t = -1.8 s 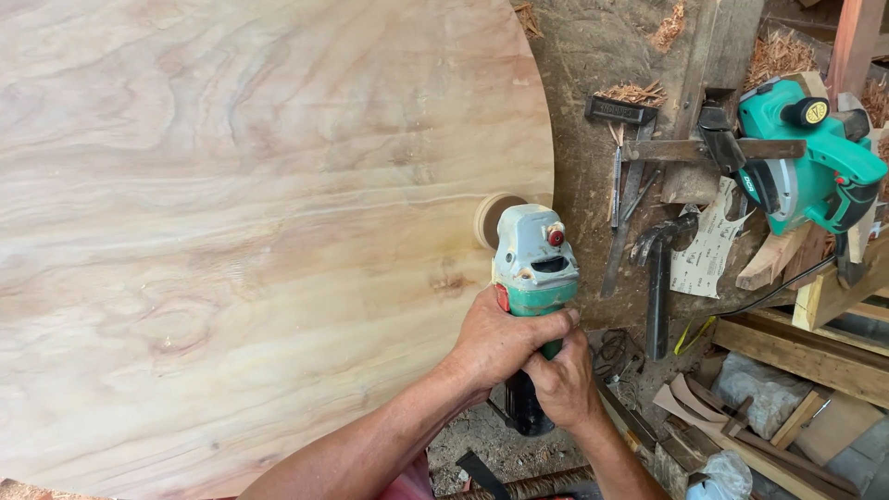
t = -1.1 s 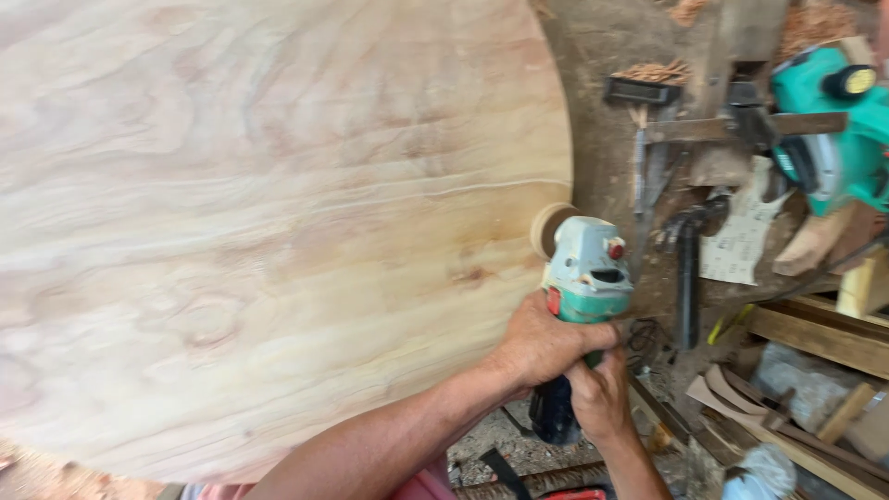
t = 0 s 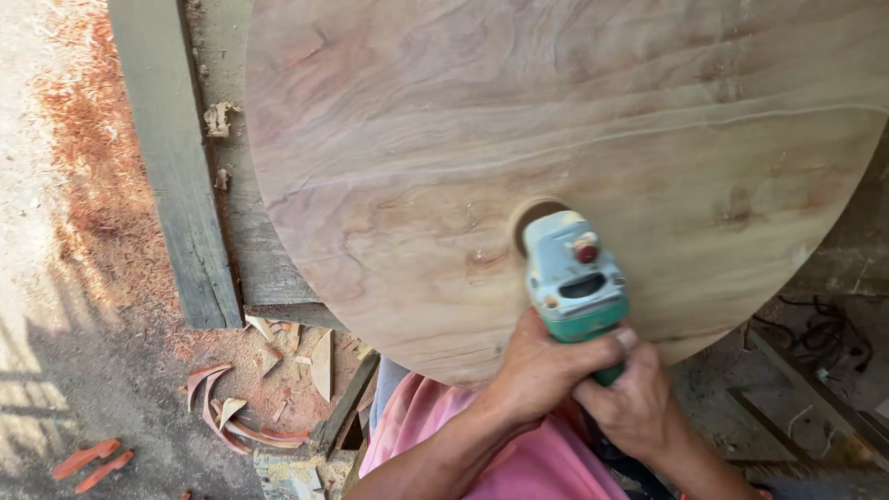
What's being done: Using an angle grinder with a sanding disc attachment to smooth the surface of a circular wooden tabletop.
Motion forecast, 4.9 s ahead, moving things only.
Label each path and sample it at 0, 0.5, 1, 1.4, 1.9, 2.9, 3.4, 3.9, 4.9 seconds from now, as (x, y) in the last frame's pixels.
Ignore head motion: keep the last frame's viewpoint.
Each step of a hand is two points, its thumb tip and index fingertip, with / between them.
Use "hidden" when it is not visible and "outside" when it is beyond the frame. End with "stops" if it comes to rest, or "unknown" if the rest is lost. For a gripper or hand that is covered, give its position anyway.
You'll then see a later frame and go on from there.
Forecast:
green and silver angle grinder with sanding disc: (581, 308) (409, 344) (376, 354) (468, 355) (550, 353) (707, 333) (808, 323) (870, 327) (659, 345)
left hand: (624, 338)/(617, 316) (454, 367)/(450, 327) (427, 375)/(423, 326) (503, 377)/(496, 347) (582, 381)/(576, 368) (766, 366)/(754, 355) (872, 363)/(847, 337) outside (713, 382)/(702, 362)
right hand: (573, 369)/(575, 342) (422, 404)/(437, 338) (408, 411)/(423, 342) (471, 414)/(477, 355) (541, 409)/(551, 368) (687, 391)/(686, 360) (770, 379)/(766, 341) (814, 380)/(813, 343) (645, 402)/(646, 370)

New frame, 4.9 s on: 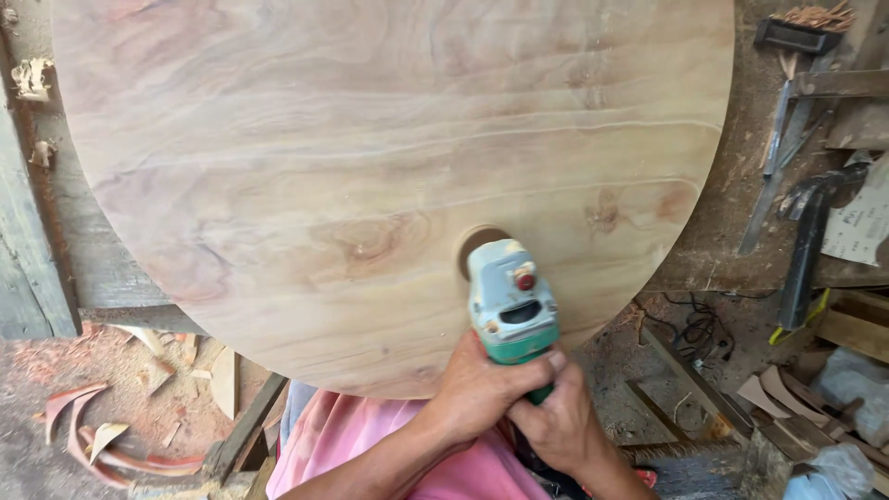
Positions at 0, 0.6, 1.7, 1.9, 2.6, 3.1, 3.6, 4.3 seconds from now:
green and silver angle grinder with sanding disc: (518, 331) (319, 360) (572, 352) (597, 341) (668, 349) (570, 407) (487, 447) (372, 459)
left hand: (556, 363)/(552, 344) (352, 384)/(357, 355) (611, 377)/(601, 352) (641, 367)/(630, 341) (715, 388)/(697, 359) (604, 447)/(596, 414) (515, 489)/(512, 462) (407, 492)/(408, 459)
right hand: (506, 389)/(513, 357) (323, 416)/(340, 357) (567, 405)/(568, 354) (599, 395)/(595, 342) (637, 399)/(632, 377) (546, 452)/(547, 421) (467, 494)/(478, 451) outside/(382, 454)

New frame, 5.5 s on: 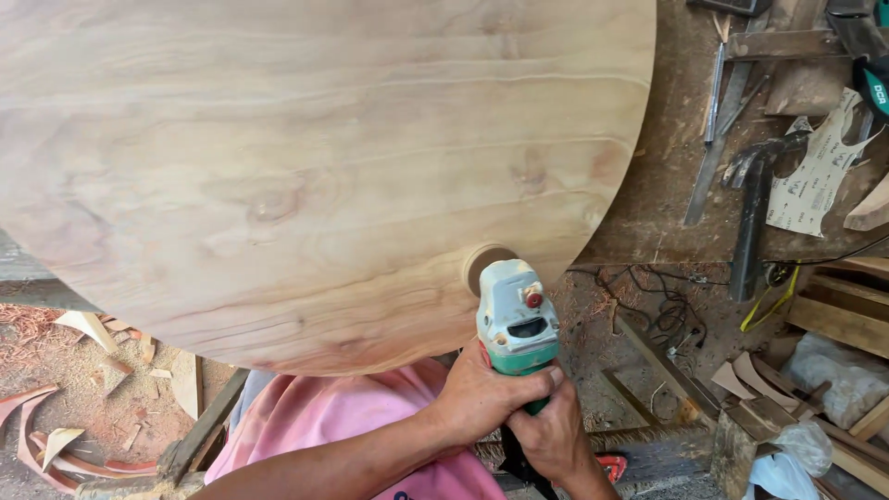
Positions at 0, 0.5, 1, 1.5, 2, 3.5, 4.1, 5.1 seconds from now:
green and silver angle grinder with sanding disc: (521, 346) (606, 314) (533, 309) (363, 320) (190, 302) (455, 236) (595, 208) (608, 132)
left hand: (554, 378)/(548, 353) (643, 348)/(628, 323) (567, 342)/(561, 316) (382, 343)/(385, 318) (178, 321)/(197, 291) (492, 253)/(491, 243) (644, 225)/(627, 215) (660, 149)/(638, 142)
right hand: (499, 399)/(503, 366) (576, 368)/(573, 341) (512, 369)/(516, 334) (360, 381)/(375, 336) (206, 364)/(228, 316) (446, 304)/(459, 261) (563, 278)/(578, 250) (580, 209)/(585, 180)

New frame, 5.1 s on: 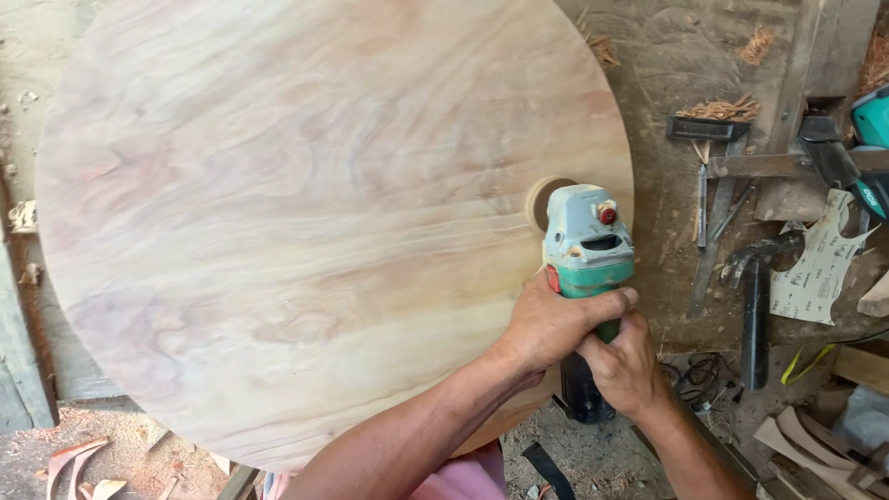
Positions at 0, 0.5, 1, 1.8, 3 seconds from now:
green and silver angle grinder with sanding disc: (590, 265) (475, 273) (278, 318) (155, 391) (523, 303)
left hand: (631, 298)/(615, 279) (495, 311)/(494, 292) (280, 358)/(297, 326) (201, 397)/(195, 360) (564, 341)/(555, 325)
right hand: (570, 326)/(574, 293) (471, 340)/(481, 305) (296, 389)/(315, 350) (170, 455)/(195, 391) (508, 374)/(515, 341)

